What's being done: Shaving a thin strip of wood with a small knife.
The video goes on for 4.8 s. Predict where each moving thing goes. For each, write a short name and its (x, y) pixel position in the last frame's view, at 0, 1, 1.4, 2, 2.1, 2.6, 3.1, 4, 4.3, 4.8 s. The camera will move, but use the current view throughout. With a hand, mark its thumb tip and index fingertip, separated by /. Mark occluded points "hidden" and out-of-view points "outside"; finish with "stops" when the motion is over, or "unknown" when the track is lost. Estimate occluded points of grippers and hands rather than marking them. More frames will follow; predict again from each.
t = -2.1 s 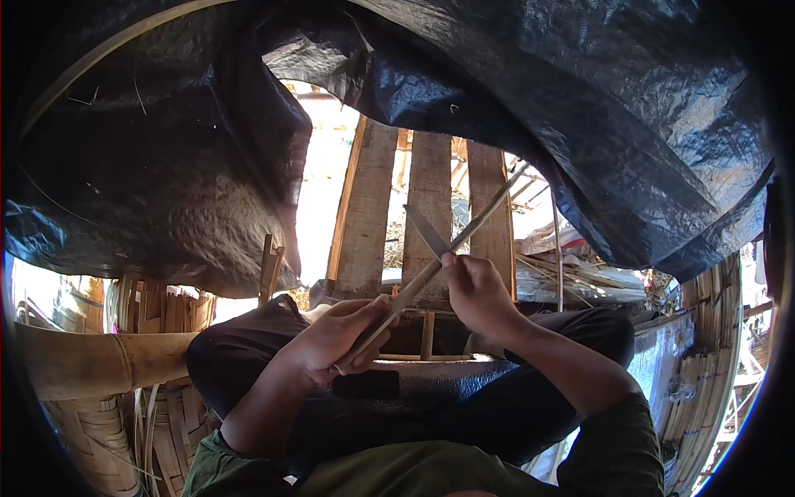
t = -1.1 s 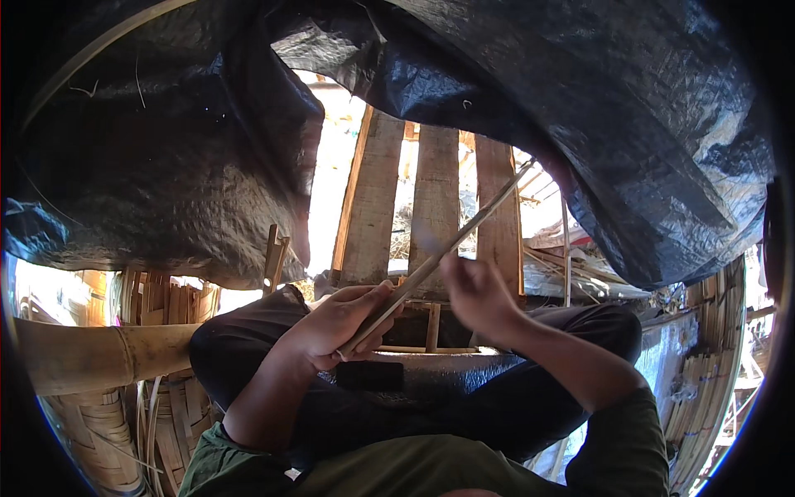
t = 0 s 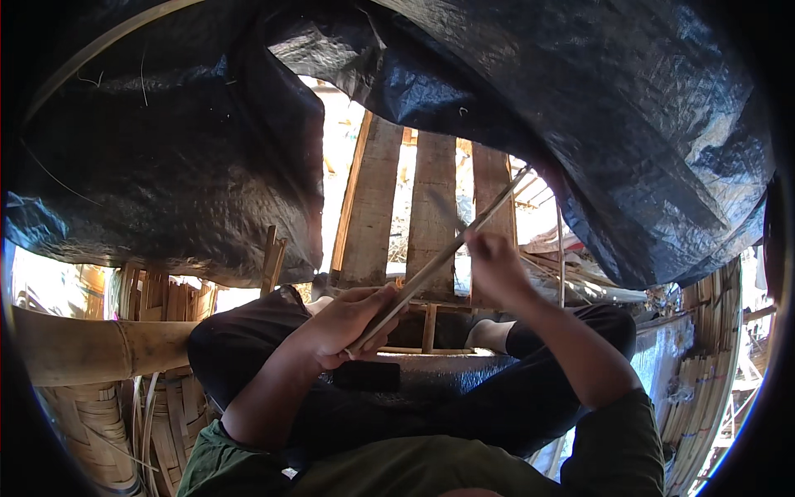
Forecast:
thin wooden strip: (440, 258) (440, 262) (441, 267) (444, 266) (445, 269) (444, 270) (444, 266) (447, 271) stops
small knife with pink handle: (462, 226) (459, 237) (457, 239) (467, 232) (461, 239) (477, 225) (466, 236) (463, 243) (465, 240) (471, 237)
left hand: (388, 283)/(404, 312) (386, 288)/(402, 318) (391, 293)/(405, 321) (394, 295)/(406, 324) (392, 293)/(406, 322) (389, 292)/(403, 323) (387, 294)/(403, 322) (389, 298)/(401, 324) stops
right hand: (461, 236)/(468, 267) (468, 245)/(472, 273) (467, 243)/(473, 269) (471, 241)/(479, 274) (473, 242)/(481, 276) (479, 231)/(489, 270) (473, 241)/(481, 268) (472, 241)/(477, 272) (468, 240)/(474, 275) (467, 241)/(476, 280)

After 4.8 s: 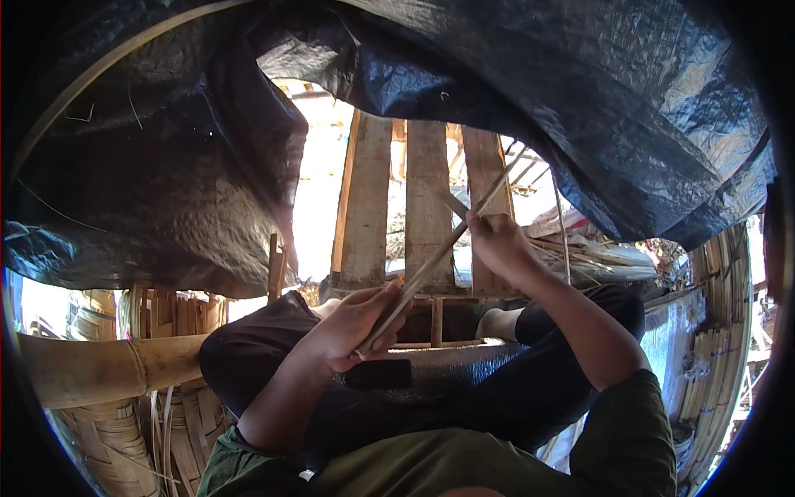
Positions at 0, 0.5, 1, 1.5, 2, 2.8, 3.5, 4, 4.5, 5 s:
small knife with pink handle: (465, 214) (462, 216) (452, 238) (441, 250) (445, 247) (450, 239) (419, 228) (446, 214) (455, 216) (453, 209)
left hand: (393, 281)/(410, 307) (389, 288)/(406, 313) (389, 288)/(405, 313) (386, 282)/(406, 309) (390, 284)/(403, 312) (392, 287)/(412, 310) (361, 283)/(387, 316) (369, 295)/(389, 317) (372, 288)/(387, 314) (373, 285)/(390, 312)
right hand: (461, 217)/(475, 256) (463, 226)/(473, 259) (462, 234)/(472, 273) (463, 248)/(460, 267) (455, 245)/(466, 274) (465, 240)/(464, 253) (422, 246)/(450, 257) (459, 213)/(461, 233) (458, 216)/(476, 258) (452, 217)/(478, 253)

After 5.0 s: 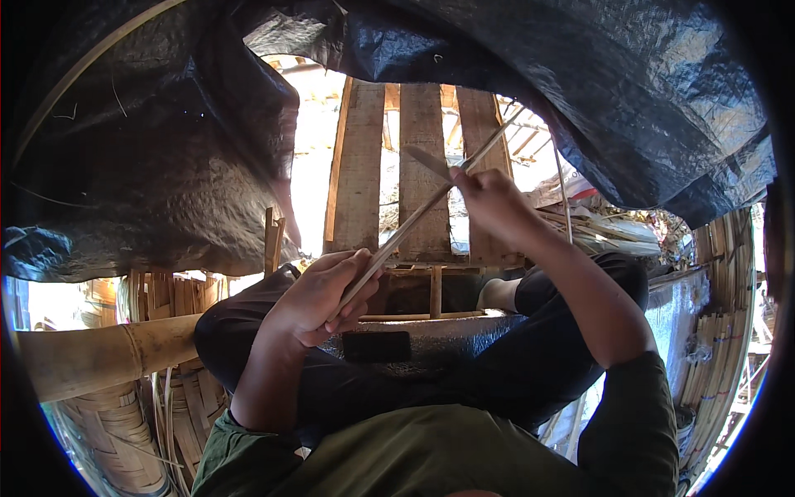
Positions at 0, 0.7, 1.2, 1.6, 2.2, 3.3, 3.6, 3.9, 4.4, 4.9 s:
thin wooden strip: (426, 207) (430, 207) (431, 207) (433, 212) (435, 208) (434, 215) stops
small knife with pink handle: (446, 171) (445, 174) (452, 175) (446, 190) (451, 178) (454, 182) (447, 195) (452, 189) (455, 176) (447, 191)
left hand: (363, 250)/(380, 278) (371, 254)/(383, 285) (369, 255)/(381, 286) (370, 252)/(384, 282) (370, 255)/(385, 283) (379, 254)/(393, 279) (382, 257)/(395, 283) (384, 254)/(397, 283) (380, 255)/(395, 284) (377, 254)/(392, 285)
right hand: (445, 180)/(473, 218) (450, 179)/(472, 221) (456, 179)/(475, 221) (453, 184)/(469, 228) (453, 184)/(469, 227) (450, 190)/(469, 228) (445, 197)/(466, 237) (457, 191)/(476, 228) (457, 183)/(476, 225) (451, 198)/(471, 239)

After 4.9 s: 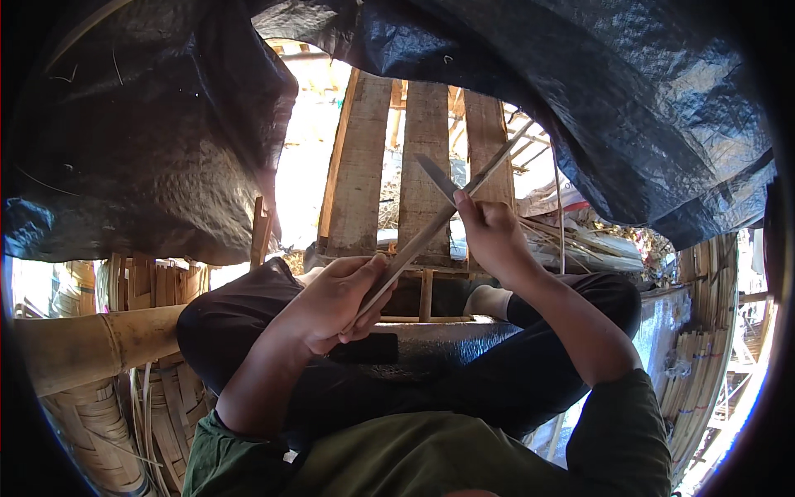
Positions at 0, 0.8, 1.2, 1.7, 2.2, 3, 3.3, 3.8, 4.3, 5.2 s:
thin wooden strip: (441, 220) (440, 214) (434, 219) (431, 213) (439, 217) (443, 205) (439, 200) (436, 195) (437, 200) (439, 201)
small knife with pink handle: (451, 191) (423, 215) (437, 197) (457, 172) (458, 174) (454, 179) (460, 175) (452, 172) (441, 179) (435, 193)
left hand: (378, 253)/(393, 286) (381, 245)/(394, 275) (382, 246)/(395, 273) (379, 248)/(392, 265) (401, 287)/(413, 275) (399, 260)/(423, 253) (392, 243)/(420, 263) (382, 241)/(394, 259) (383, 246)/(394, 270) (379, 248)/(397, 276)
right hand: (454, 199)/(471, 242) (438, 200)/(463, 248) (445, 196)/(469, 241) (460, 174)/(476, 216) (448, 185)/(464, 213) (466, 181)/(469, 197) (466, 183)/(475, 204) (452, 181)/(466, 218) (443, 190)/(456, 225) (444, 195)/(455, 225)

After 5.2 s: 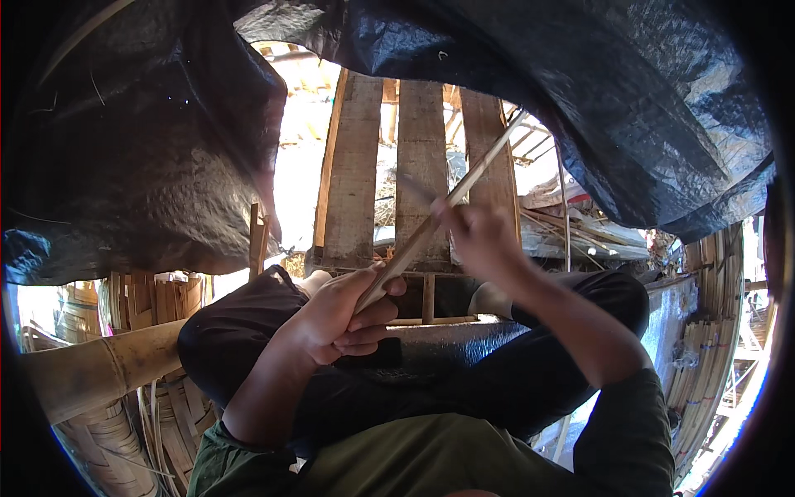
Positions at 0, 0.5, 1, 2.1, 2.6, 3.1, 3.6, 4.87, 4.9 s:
small knife with pink handle: (435, 200) (439, 193) (444, 186) (419, 219) (411, 227) (440, 202) (444, 212) (430, 223) (419, 233)
left hand: (375, 264)/(395, 294) (379, 257)/(396, 295) (378, 264)/(389, 288) (380, 262)/(394, 292) (383, 266)/(400, 296) (392, 266)/(403, 297) (389, 267)/(400, 298) (386, 258)/(401, 290) (386, 259)/(401, 290)
right hand: (444, 203)/(456, 233) (444, 201)/(458, 232) (442, 199)/(457, 234) (432, 212)/(449, 254) (431, 223)/(450, 260) (444, 206)/(467, 243) (457, 211)/(475, 250) (441, 227)/(444, 256) (443, 223)/(452, 256)

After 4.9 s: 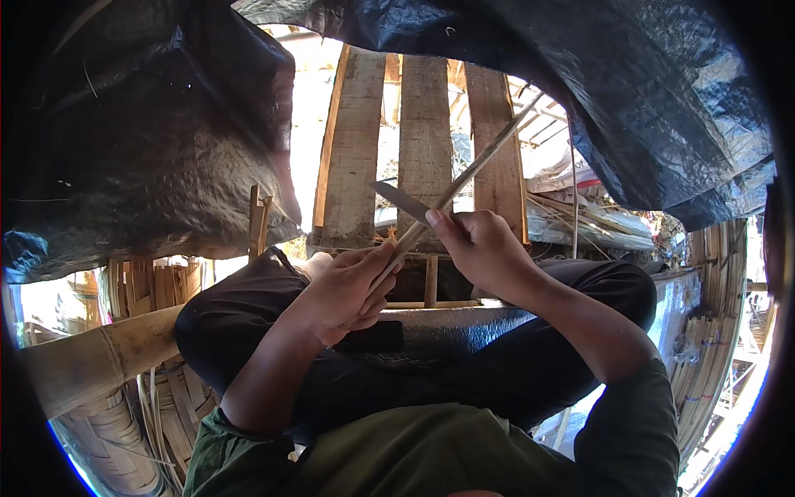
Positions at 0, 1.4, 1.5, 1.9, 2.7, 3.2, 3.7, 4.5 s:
thin wooden strip: (447, 196) (453, 194) (451, 194) (451, 189) (451, 196) (452, 201) (455, 191) (454, 181)
small knife with pink handle: (421, 211) (431, 191) (434, 185) (455, 165) (439, 189) (446, 189) (452, 176) (455, 157)
right hand: (445, 201)/(455, 235) (449, 185)/(464, 225) (453, 181)/(467, 217) (452, 181)/(474, 223) (447, 194)/(465, 231) (459, 183)/(483, 221) (459, 180)/(486, 224) (458, 167)/(478, 211)

